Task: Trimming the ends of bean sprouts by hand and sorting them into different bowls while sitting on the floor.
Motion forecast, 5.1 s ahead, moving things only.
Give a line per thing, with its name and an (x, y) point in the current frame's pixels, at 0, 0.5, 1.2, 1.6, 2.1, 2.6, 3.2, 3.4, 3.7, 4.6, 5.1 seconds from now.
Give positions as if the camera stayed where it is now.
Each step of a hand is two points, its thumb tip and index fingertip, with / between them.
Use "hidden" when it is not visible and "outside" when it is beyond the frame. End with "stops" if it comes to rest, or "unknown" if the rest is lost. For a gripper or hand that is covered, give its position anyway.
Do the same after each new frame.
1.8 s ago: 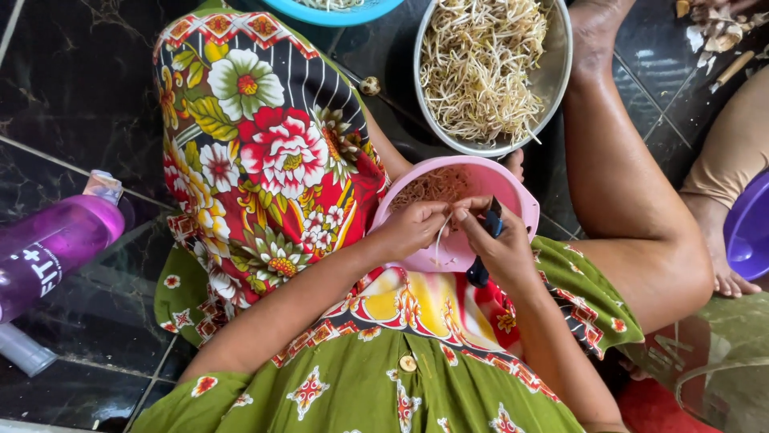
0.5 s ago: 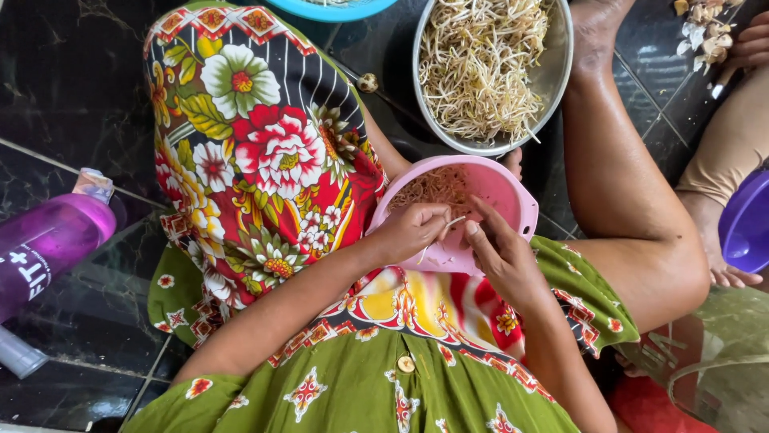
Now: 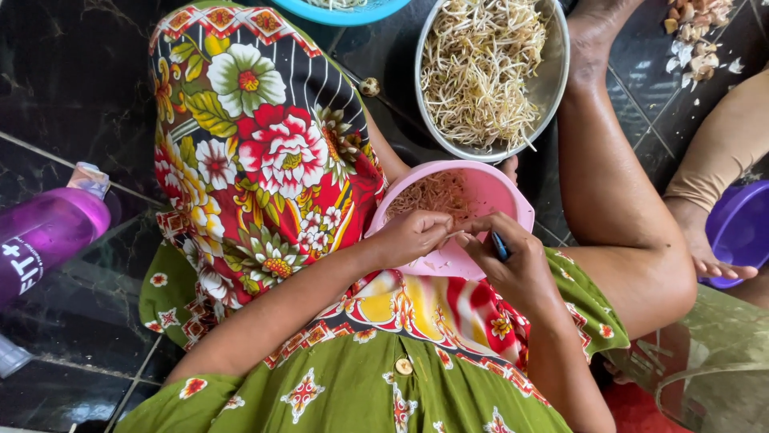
blue and black utility knife: (499, 247) (599, 82) (475, 65) (585, 126) (552, 125) (510, 105) (486, 105) (484, 108) (485, 110) (519, 90) (537, 235)
single bean sprout: hidden hidden hidden hidden hidden hidden hidden hidden hidden (506, 89) (478, 240)
left hand: (445, 234)/(441, 251) (439, 237)/(435, 253) (436, 236)/(430, 254) (435, 234)/(432, 251) (431, 231)/(430, 249) (432, 237)/(428, 253) (427, 239)/(424, 254) (428, 239)/(424, 254) (426, 240)/(423, 255) (429, 237)/(428, 251) (436, 232)/(440, 244)
right hand: (455, 241)/(458, 231) (527, 52)/(537, 45) (459, 62)/(465, 58) (543, 117)/(546, 112) (529, 113)/(529, 108) (473, 95)/(470, 74) (447, 106)/(441, 91) (435, 108)/(443, 99) (434, 112)/(443, 96) (480, 87)/(487, 84) (501, 241)/(493, 230)

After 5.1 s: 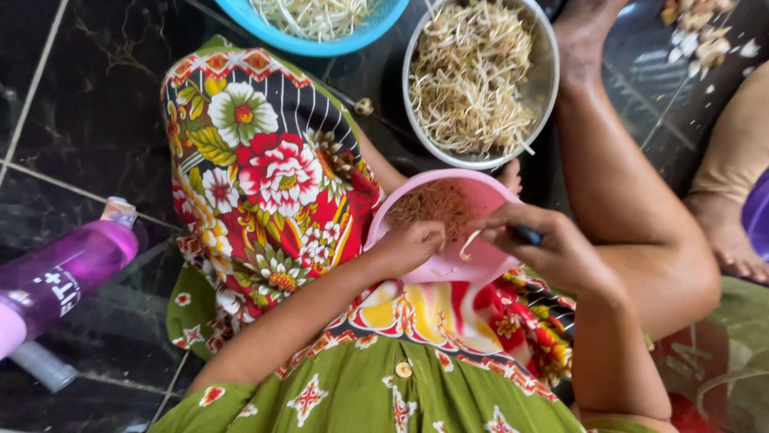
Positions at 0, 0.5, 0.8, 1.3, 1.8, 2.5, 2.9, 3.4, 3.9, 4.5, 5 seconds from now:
blue and black utility knife: (525, 235) (475, 244) (480, 268) hidden hidden (482, 245) (471, 244) (524, 214) (536, 48) (510, 123) (571, 111)
small bunch of bean sprouts: hidden (439, 248) (440, 243) (437, 245) (435, 247) (416, 244) (423, 244) hidden hidden hidden hidden
left hand: (436, 242)/(442, 253) (439, 241)/(450, 249) (436, 240)/(438, 255) (432, 239)/(441, 251) (431, 242)/(440, 254) (416, 236)/(423, 247) (409, 235)/(424, 229) (420, 234)/(426, 246) (423, 240)/(423, 254) stops
right hand: (491, 243)/(482, 234) (446, 241)/(446, 230) (491, 242)/(460, 223) (454, 241)/(443, 228) (460, 236)/(458, 205) (471, 248)/(462, 227) (455, 248)/(459, 236) (491, 220)/(491, 203) (516, 39)/(517, 12) (491, 134)/(492, 121) (554, 112)/(560, 106)

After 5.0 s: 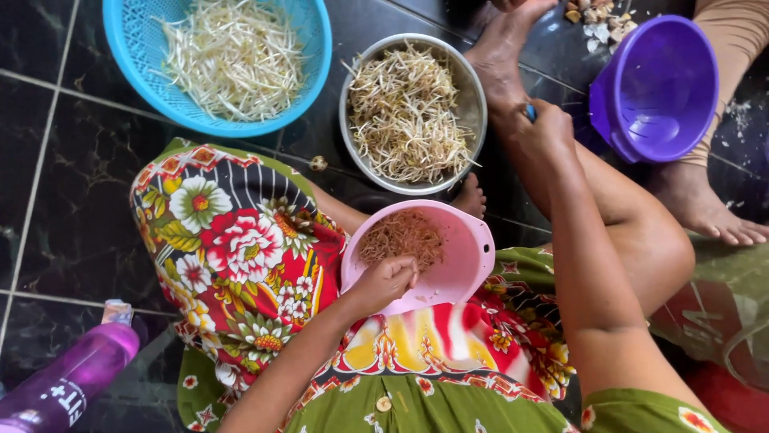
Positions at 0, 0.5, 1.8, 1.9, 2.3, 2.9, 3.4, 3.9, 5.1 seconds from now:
blue and black utility knife: (530, 113) (551, 173) outside outside (764, 183) (719, 170) (639, 199) hidden (469, 233)
steel bowl: (413, 114) (471, 117) (765, 71) (749, 89) (763, 94) (764, 66) hidden hidden hidden
purple plastic colander: (658, 89) (658, 89) (658, 89) (658, 89) (658, 89) (658, 89) (662, 101) hidden (383, 125)
pink plastic bowl: (417, 256) (417, 256) (417, 256) (417, 256) (417, 256) (417, 256) (417, 256) (417, 256) (400, 268)
pile of untrimmed bean sprouts: (407, 115) (464, 120) (682, 97) (682, 97) (682, 97) (682, 97) (659, 104) hidden (377, 138)
left hand: (410, 274)/(415, 287) (405, 272)/(410, 283) (390, 273)/(395, 284) (389, 273)/(394, 285) (387, 269)/(392, 279) (384, 261)/(391, 271) (385, 262)/(388, 273) (390, 273)/(393, 287) (402, 283)/(409, 295)
right hand: (513, 119)/(519, 111) (526, 143)/(528, 123) (761, 130)/(760, 86) (758, 133)/(760, 93) outside outside (657, 150)/(650, 159) unknown

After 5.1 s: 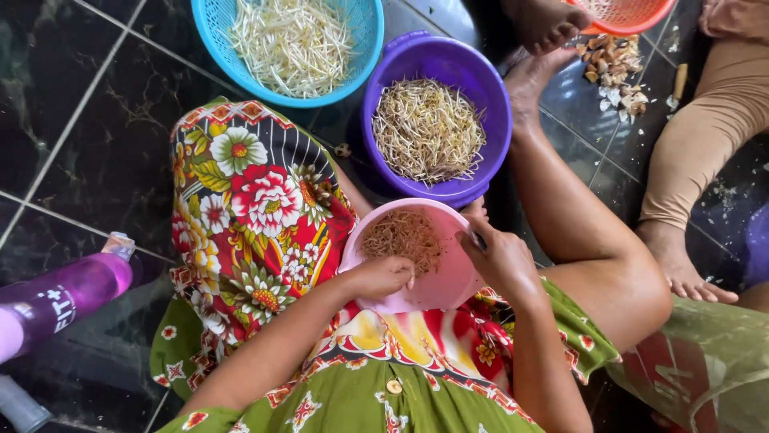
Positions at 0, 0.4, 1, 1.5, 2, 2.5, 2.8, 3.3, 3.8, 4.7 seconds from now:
blue and black utility knife: (478, 241) (472, 256) (466, 271) (468, 295) (472, 220) (477, 145) (482, 134) (498, 175) (486, 164) (474, 252)
pink plastic bowl: (413, 255) (410, 268) (411, 284) (410, 288) (436, 271) stops
small bunch of bean sprouts: (411, 279) hidden hidden hidden hidden hidden hidden hidden hidden (427, 245)
left hand: (406, 277)/(409, 291) (408, 298)/(410, 310) (408, 321)/(414, 329) (392, 314)/(394, 319) (398, 279)/(400, 287) (396, 237)/(404, 245) (393, 232)/(403, 234) (404, 191)/(421, 190) (382, 175)/(397, 164) (423, 239)/(434, 248)
right hand: (464, 244)/(467, 232) (460, 263)/(464, 251) (458, 278)/(466, 264) (462, 306)/(475, 292) (494, 283)/(504, 284) (437, 128)/(442, 124) (447, 129)/(449, 121) (480, 138)/(470, 133) (445, 136)/(447, 129) (444, 230)/(445, 221)

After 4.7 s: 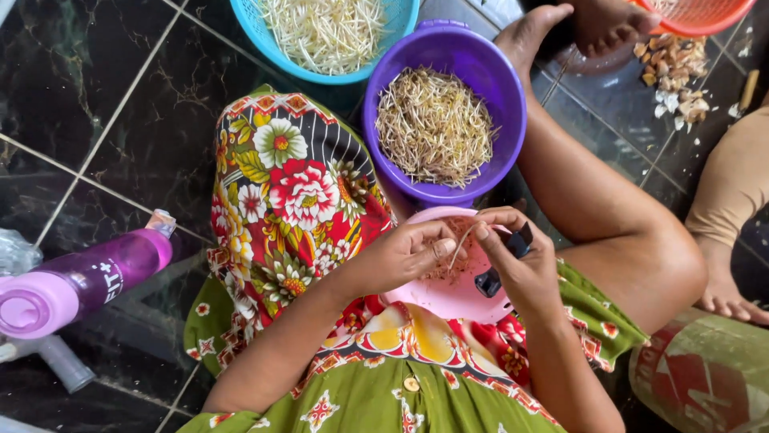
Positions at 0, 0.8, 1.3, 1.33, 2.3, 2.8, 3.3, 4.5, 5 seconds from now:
blue and black utility knife: (505, 259) (505, 308) (490, 298) (489, 298) (493, 292) (481, 296) (482, 289) (502, 273) (473, 287)
small bunch of bean sprouts: (457, 248) (456, 287) (465, 285) (465, 285) (453, 277) (438, 277) hidden hidden hidden
left hand: (455, 242)/(464, 252) (466, 285)/(471, 298) (457, 289)/(456, 300) (458, 290)/(455, 301) (445, 283)/(451, 296) (435, 282)/(441, 294) (433, 290)/(440, 302) (413, 272)/(446, 262) (413, 282)/(448, 270)
right hand: (475, 234)/(476, 224) (501, 294)/(477, 269) (478, 300)/(479, 262) (477, 300)/(478, 263) (478, 297)/(475, 274) (469, 294)/(466, 267) (440, 293)/(438, 285) (463, 270)/(454, 258) (446, 277)/(443, 272)

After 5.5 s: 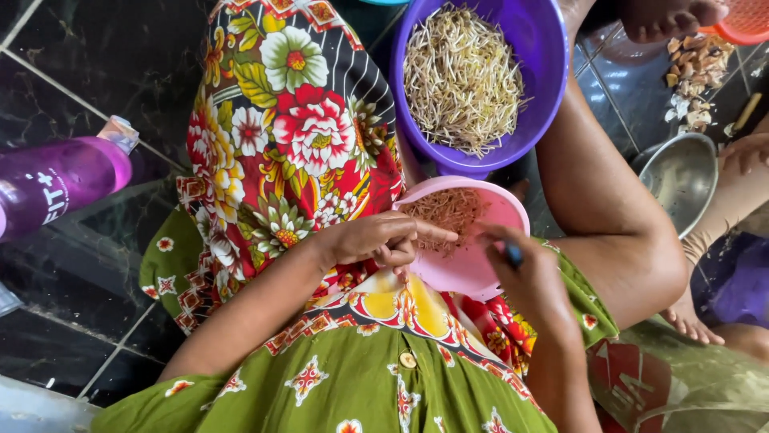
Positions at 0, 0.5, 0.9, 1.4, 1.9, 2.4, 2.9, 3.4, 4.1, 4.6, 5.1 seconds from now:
blue and black utility knife: (512, 254) (498, 122) (555, 124) (573, 182) (479, 256) (464, 256) (473, 263) (463, 252) (457, 248) (487, 256) (455, 272)
small bunch of bean sprouts: hidden hidden hidden hidden (450, 233) (448, 232) (444, 241) (451, 232) (447, 233) (441, 249) (453, 245)
single bean sprout: hidden hidden (513, 112) (530, 150) hidden hidden hidden hidden hidden hidden hidden
left hand: (413, 237)/(452, 238) (413, 225)/(449, 224) (418, 216)/(456, 230) (420, 219)/(447, 234) (425, 236)/(453, 239) (437, 239)/(448, 249) (441, 237)/(449, 252) (442, 239)/(449, 251) (439, 241)/(445, 256) (444, 239)/(451, 255) (444, 241)/(445, 257)
right hand: (490, 253)/(480, 228) (486, 133)/(497, 136) (506, 123)/(515, 115) (504, 183)/(514, 165) (450, 258)/(456, 247) (443, 260)/(452, 244) (485, 254)/(459, 242) (469, 255)/(456, 233) (467, 253)/(457, 237) (483, 263)/(478, 249) (450, 280)/(448, 251)

